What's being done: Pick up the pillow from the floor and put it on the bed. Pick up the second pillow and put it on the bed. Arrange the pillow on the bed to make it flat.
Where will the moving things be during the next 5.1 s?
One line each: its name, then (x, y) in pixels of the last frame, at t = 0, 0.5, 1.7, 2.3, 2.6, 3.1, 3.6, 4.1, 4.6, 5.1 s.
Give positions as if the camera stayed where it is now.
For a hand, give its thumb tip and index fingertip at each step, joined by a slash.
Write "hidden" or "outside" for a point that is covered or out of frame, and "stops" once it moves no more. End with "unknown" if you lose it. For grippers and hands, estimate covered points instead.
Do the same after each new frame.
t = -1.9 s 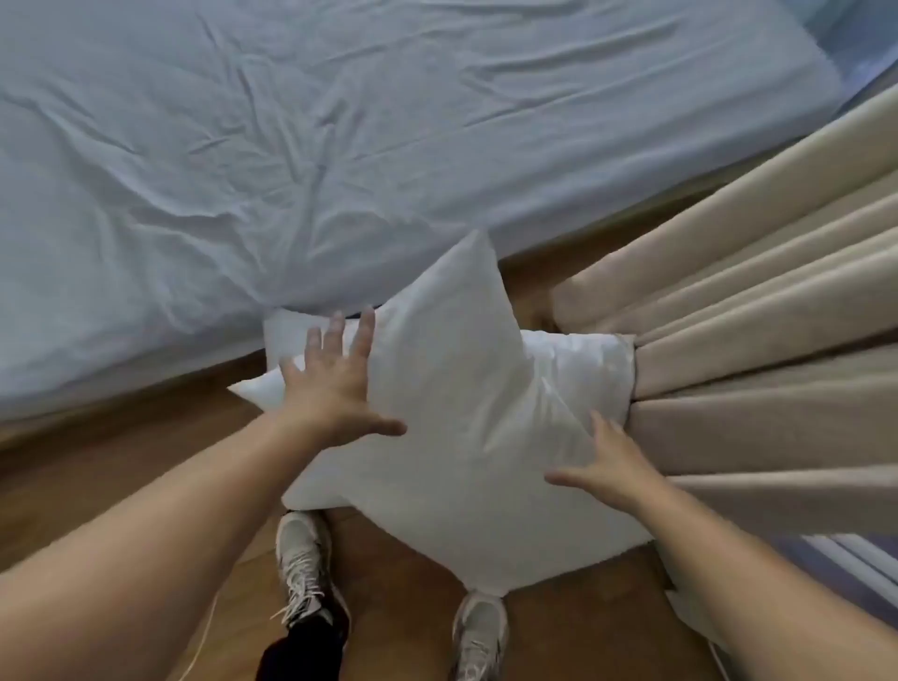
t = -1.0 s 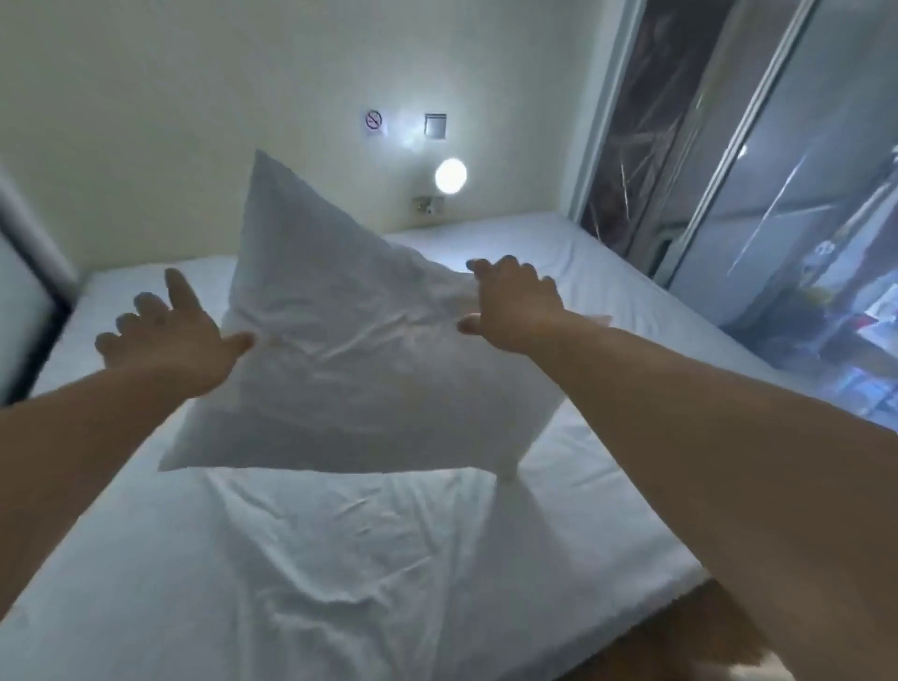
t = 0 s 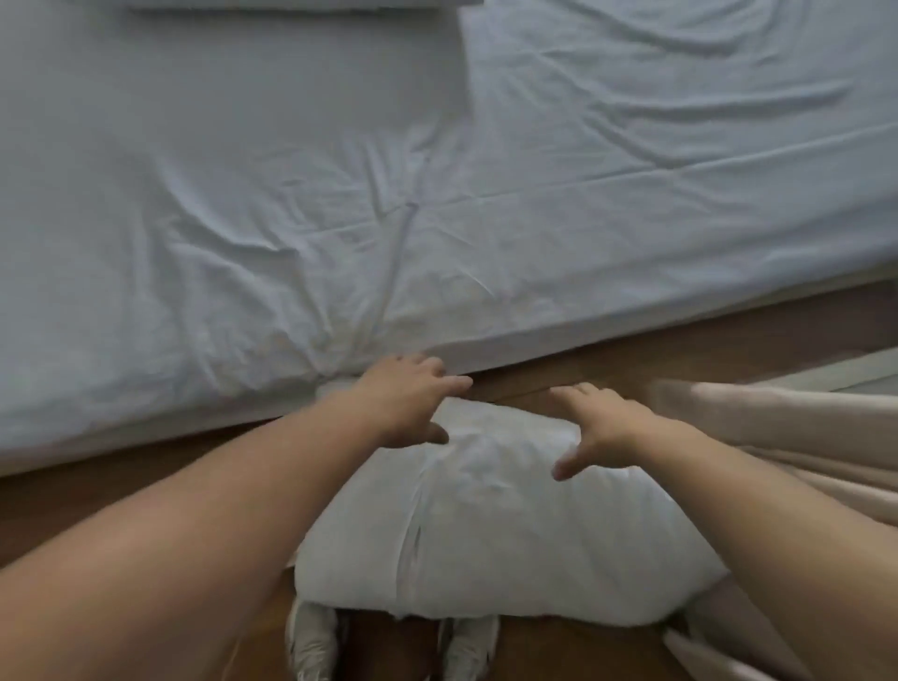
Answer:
white pillow: (498, 513) (476, 523) outside (297, 62) outside outside outside outside outside outside
left hand: (455, 435)/(475, 366) (403, 506)/(426, 458) outside (262, 81)/(251, 58) outside outside outside outside outside outside
right hand: (546, 474)/(552, 385) (560, 521)/(561, 481) outside (316, 78)/(318, 50) outside outside outside outside outside outside

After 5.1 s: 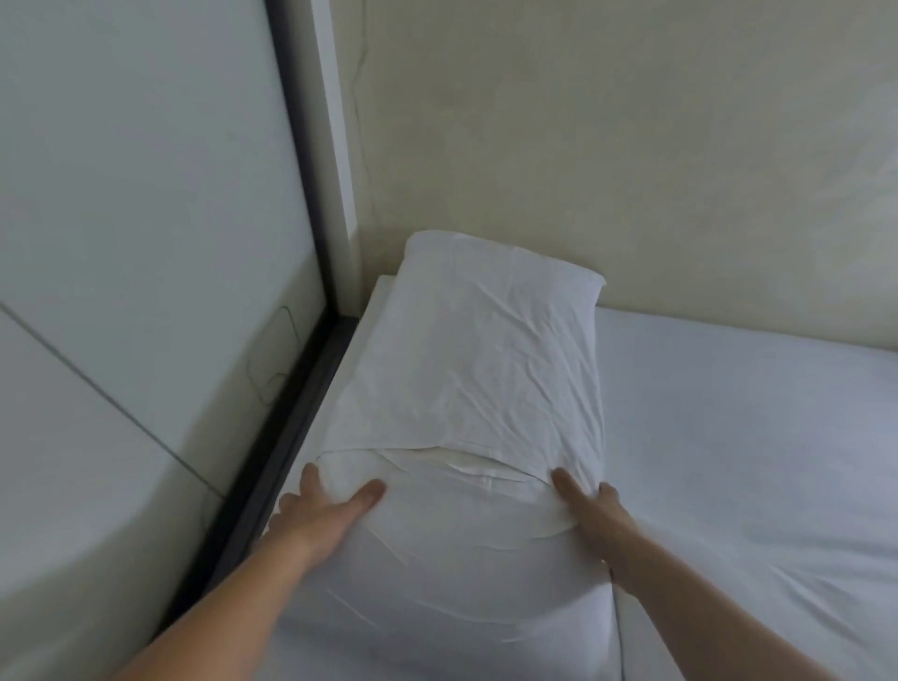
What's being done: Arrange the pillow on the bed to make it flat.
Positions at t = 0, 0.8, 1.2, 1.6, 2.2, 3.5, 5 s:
white pillow: (463, 470) (478, 438) (460, 449) (459, 460) (456, 473) (538, 524) (470, 449)
left hand: (386, 480)/(311, 462) (672, 462)/(657, 458) (388, 517)/(299, 471) (284, 447)/(318, 462) (376, 517)/(309, 461) (488, 613)/(540, 505) (377, 350)/(363, 328)
right hand: (555, 470)/(598, 485) (646, 486)/(625, 506) (527, 507)/(574, 477) (545, 529)/(582, 491) (547, 534)/(599, 503) (653, 477)/(677, 429) (597, 392)/(599, 398)

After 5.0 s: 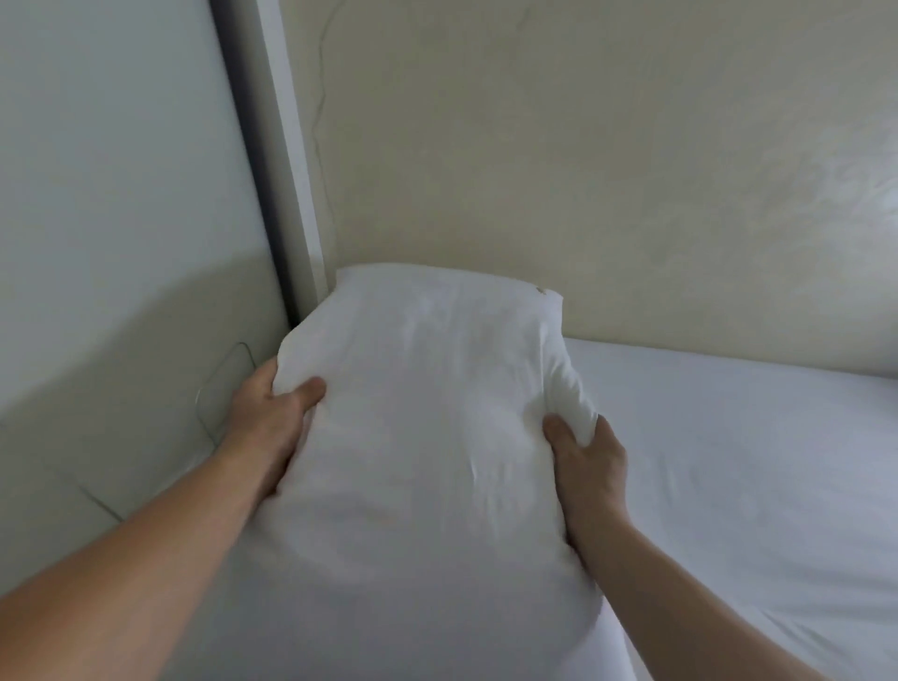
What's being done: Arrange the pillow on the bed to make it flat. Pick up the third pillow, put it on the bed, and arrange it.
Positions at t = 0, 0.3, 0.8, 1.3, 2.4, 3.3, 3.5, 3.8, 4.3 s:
white pillow: (428, 484) (423, 496) (412, 519) (430, 520) stops
left hand: (322, 380)/(309, 358) (343, 523)/(264, 512) (323, 516)/(259, 469) (599, 679)/(560, 582) outside unknown
right hand: (551, 416)/(554, 424) (518, 509)/(536, 547) (510, 532)/(542, 476) outside/(778, 666) outside unknown

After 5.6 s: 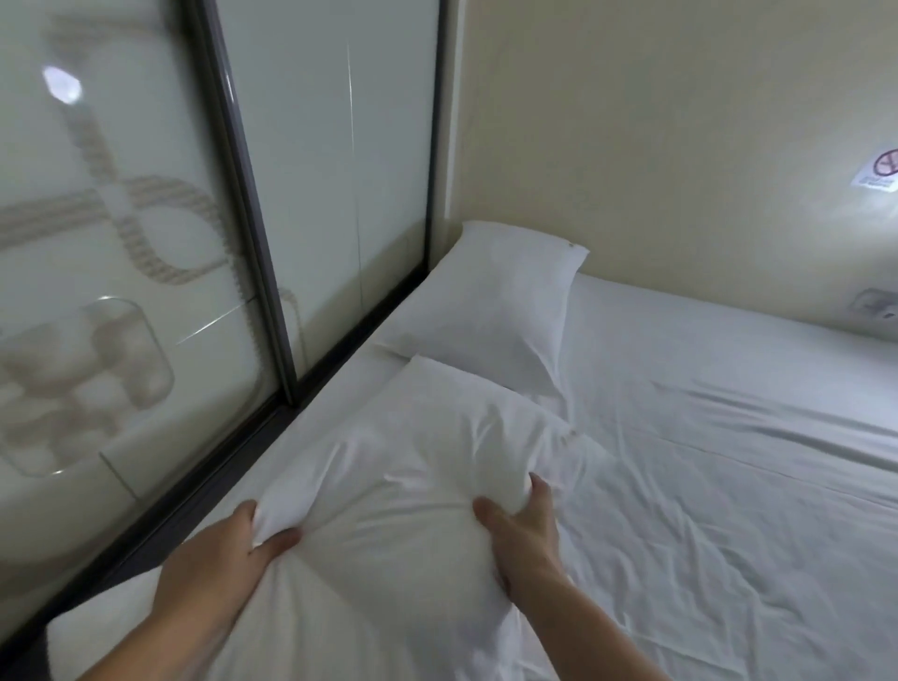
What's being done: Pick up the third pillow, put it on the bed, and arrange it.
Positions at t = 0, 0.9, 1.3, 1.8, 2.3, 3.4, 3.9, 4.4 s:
white pillow: (386, 541) (363, 539) (370, 541) (362, 541) (367, 553) (383, 532) stops
left hand: (300, 525)/(257, 534) (337, 527)/(302, 490) (242, 559)/(173, 564) (334, 532)/(301, 487) (302, 526)/(270, 485) outside unknown
right hand: (478, 504)/(519, 475) (398, 530)/(414, 474) (430, 559)/(448, 563) (370, 505)/(375, 446) (519, 413)/(537, 414) outside outside outside

